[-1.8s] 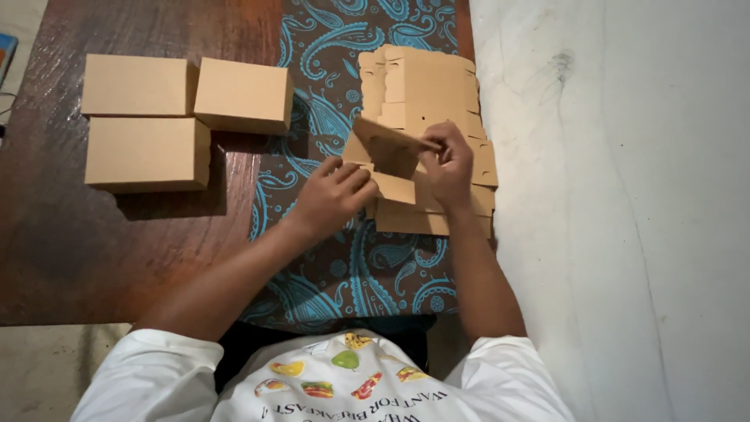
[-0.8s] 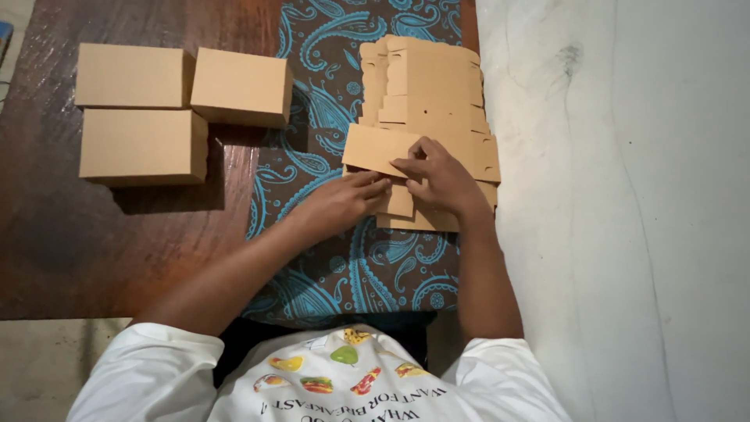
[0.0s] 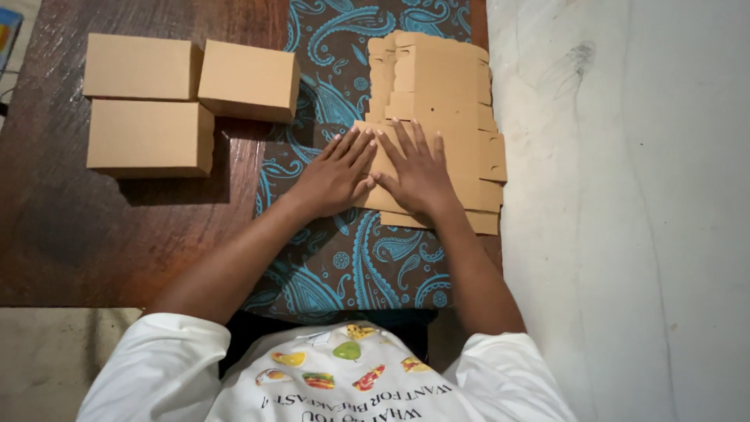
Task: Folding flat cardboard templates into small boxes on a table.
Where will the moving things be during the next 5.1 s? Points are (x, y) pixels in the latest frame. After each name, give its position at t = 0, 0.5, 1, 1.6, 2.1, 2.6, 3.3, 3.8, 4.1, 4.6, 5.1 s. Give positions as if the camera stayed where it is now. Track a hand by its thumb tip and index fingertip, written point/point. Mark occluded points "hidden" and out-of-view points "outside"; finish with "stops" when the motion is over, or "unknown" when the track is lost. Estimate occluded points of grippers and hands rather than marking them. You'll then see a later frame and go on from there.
brown cardboard box template: (384, 166) (384, 170) (381, 148) (374, 180) (354, 161) (372, 176) (384, 194) (387, 196) (388, 199) (384, 201) (382, 192)
left hand: (373, 183)/(374, 143) (371, 182)/(367, 128) (355, 147)/(359, 154) (370, 224)/(357, 236) (405, 156)/(397, 155) (414, 150)/(409, 124) (404, 115)/(410, 102) (409, 143)/(415, 112) (399, 142)/(409, 119) (400, 155)/(411, 123) (337, 119)/(339, 106)
right hand: (372, 173)/(378, 134) (391, 197)/(396, 129) (424, 136)/(435, 114) (390, 148)/(399, 106) (420, 129)/(423, 120) (429, 128)/(425, 105) (426, 122)/(426, 110) (421, 127)/(422, 111) (414, 129)/(416, 111) (408, 129)/(413, 112) (422, 134)/(417, 112)

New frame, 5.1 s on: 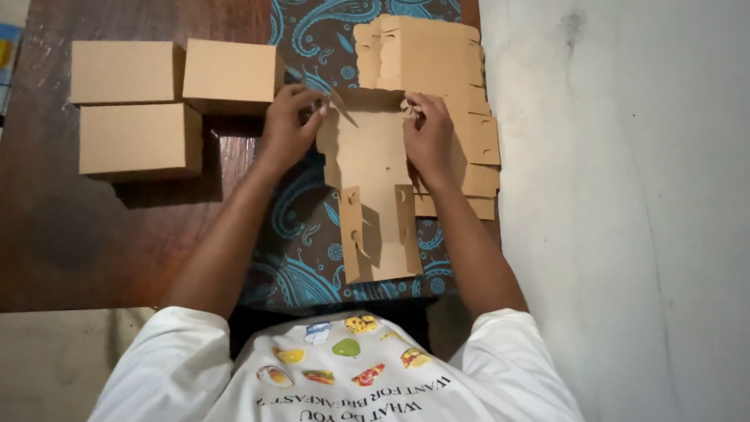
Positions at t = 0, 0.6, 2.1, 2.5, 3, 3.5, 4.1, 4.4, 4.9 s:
brown cardboard box template: (375, 183) (384, 205) (382, 208) (382, 210) (382, 211) stops
left hand: (326, 112)/(326, 98) (338, 126)/(342, 116) (341, 125)/(326, 118) (341, 123)/(328, 118) (339, 125)/(324, 123) (344, 128)/(329, 124) (339, 124)/(326, 124) (339, 126)/(325, 124) (340, 127)/(332, 126)
right hand: (412, 122)/(406, 100) (344, 144)/(337, 117) (357, 139)/(351, 108) (351, 141)/(347, 111) (348, 145)/(340, 121) (350, 141)/(344, 117) stops

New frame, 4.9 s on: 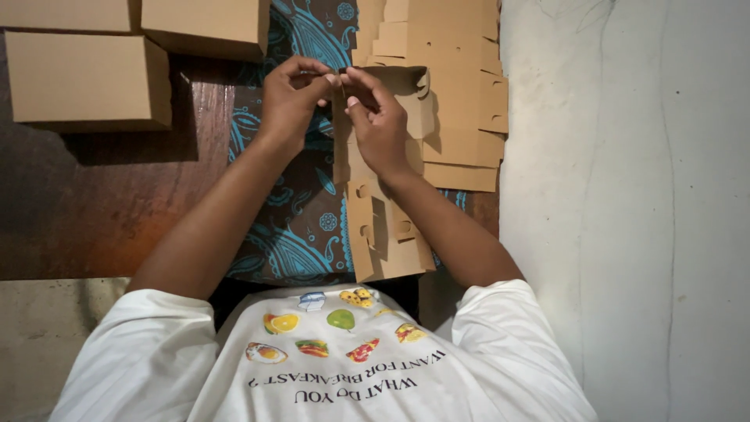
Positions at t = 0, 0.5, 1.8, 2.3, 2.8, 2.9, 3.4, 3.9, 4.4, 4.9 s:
brown cardboard box template: (377, 183) (380, 182) (376, 184) (372, 159) (356, 79) (358, 84) (361, 80) (365, 78) (358, 80) (354, 78)
left hand: (336, 77)/(327, 76) (333, 81)/(332, 80) (340, 89)/(341, 76) (326, 59)/(329, 58) (340, 22)/(344, 19) (348, 34)/(353, 33) (364, 59)/(391, 33) (375, 65)/(395, 46) (407, 129)/(394, 85) (401, 121)/(396, 78)
right hand: (351, 98)/(348, 70) (346, 100)/(336, 79) (349, 105)/(345, 82) (425, 70)/(416, 45) (429, 75)/(420, 65) (416, 77)/(409, 65) (373, 111)/(378, 68) (420, 81)/(415, 69) (412, 76)/(412, 66) (404, 77)/(407, 65)

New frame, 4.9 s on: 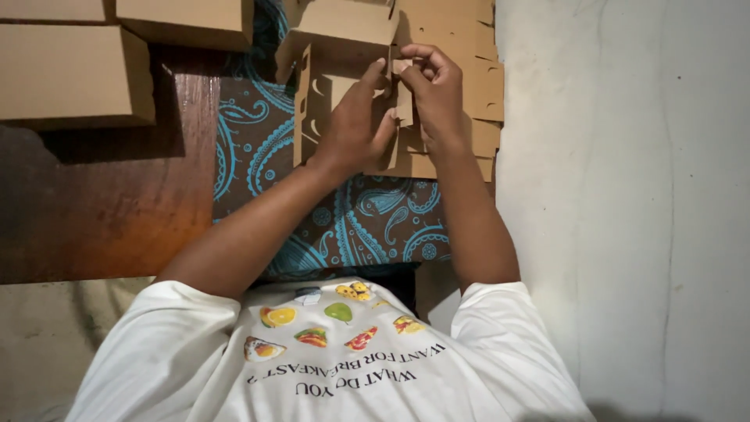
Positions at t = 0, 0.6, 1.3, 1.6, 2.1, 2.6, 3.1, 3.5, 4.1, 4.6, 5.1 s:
brown cardboard box template: (345, 68) (347, 69) (352, 67) (367, 78) (366, 70) (382, 75) (389, 70) (381, 73) (382, 74) (383, 77) (359, 77)
left hand: (394, 112)/(388, 67) (387, 112)/(392, 68) (385, 112)/(394, 79) (311, 65)/(293, 66) (311, 51)/(297, 73) (342, 60)/(326, 84) (318, 62)/(309, 48) (331, 60)/(312, 52) (333, 57)/(313, 58) (341, 68)/(333, 67) (339, 55)/(328, 49)
right hand: (396, 66)/(399, 54) (400, 64)/(404, 59) (398, 68)/(401, 60) (411, 66)/(411, 55) (331, 101)/(329, 71) (325, 97)/(337, 79) (359, 71)/(359, 59) (341, 75)/(342, 54) (339, 77)/(339, 61) (343, 82)/(338, 59) (395, 81)/(410, 53)

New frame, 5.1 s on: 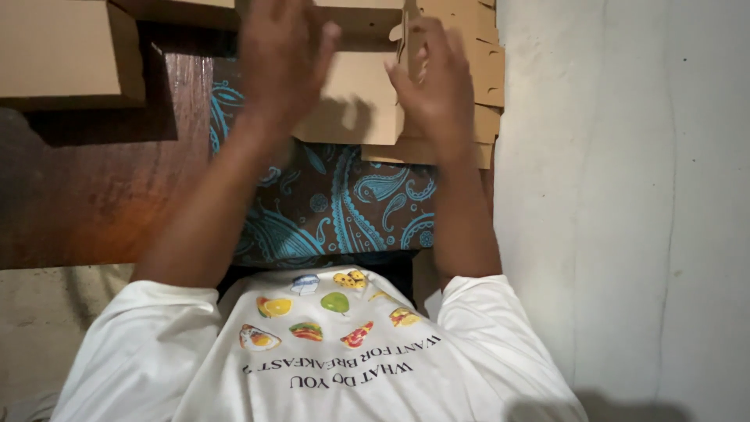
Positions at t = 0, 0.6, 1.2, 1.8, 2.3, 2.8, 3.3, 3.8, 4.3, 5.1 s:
brown cardboard box template: (354, 56) (345, 53) (337, 50) (334, 48) (333, 50) (363, 38) (383, 38) (381, 36) (389, 35) (376, 30)
left hand: (332, 34)/(321, 26) (382, 125)/(389, 124) (385, 85)/(384, 73) (367, 92)/(385, 44) (354, 83)/(365, 33) (309, 60)/(305, 68) (324, 42)/(317, 47) (333, 44)/(313, 41) (330, 45)/(324, 44) (336, 46)/(320, 62)
right hand: (391, 62)/(406, 31) (412, 53)/(405, 29) (388, 63)/(392, 32) (390, 60)/(385, 56) (383, 75)/(377, 41) (331, 112)/(328, 83) (337, 69)/(346, 69) (336, 66)/(339, 62) (340, 65)/(344, 63) (331, 84)/(332, 57)

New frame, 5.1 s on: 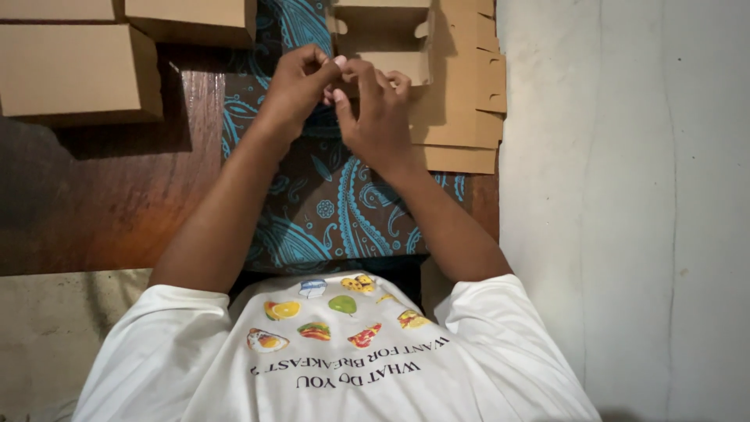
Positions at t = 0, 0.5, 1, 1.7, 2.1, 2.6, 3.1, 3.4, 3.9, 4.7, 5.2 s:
brown cardboard box template: (380, 45) (359, 48) (357, 61) (360, 53) (358, 59) (355, 64) (359, 61) (356, 58) (354, 58) (358, 54) (363, 44)
left hand: (343, 60)/(328, 75) (316, 39)/outside (310, 53)/(312, 18) (296, 38)/(300, 6) (318, 63)/outside (313, 95)/(326, 44) (302, 92)/(327, 45) (304, 92)/(329, 44) (305, 87)/(326, 39) (306, 92)/(325, 43) (342, 72)/(324, 16)
right hand: (338, 95)/(339, 70) (428, 32)/(435, 16) (421, 35)/(429, 6) (419, 52)/(418, 13) (407, 71)/(401, 23) (407, 81)/(382, 68) (414, 91)/(393, 75) (413, 92)/(390, 74) (422, 86)/(387, 64) (407, 102)/(387, 81) (387, 49)/(415, 9)

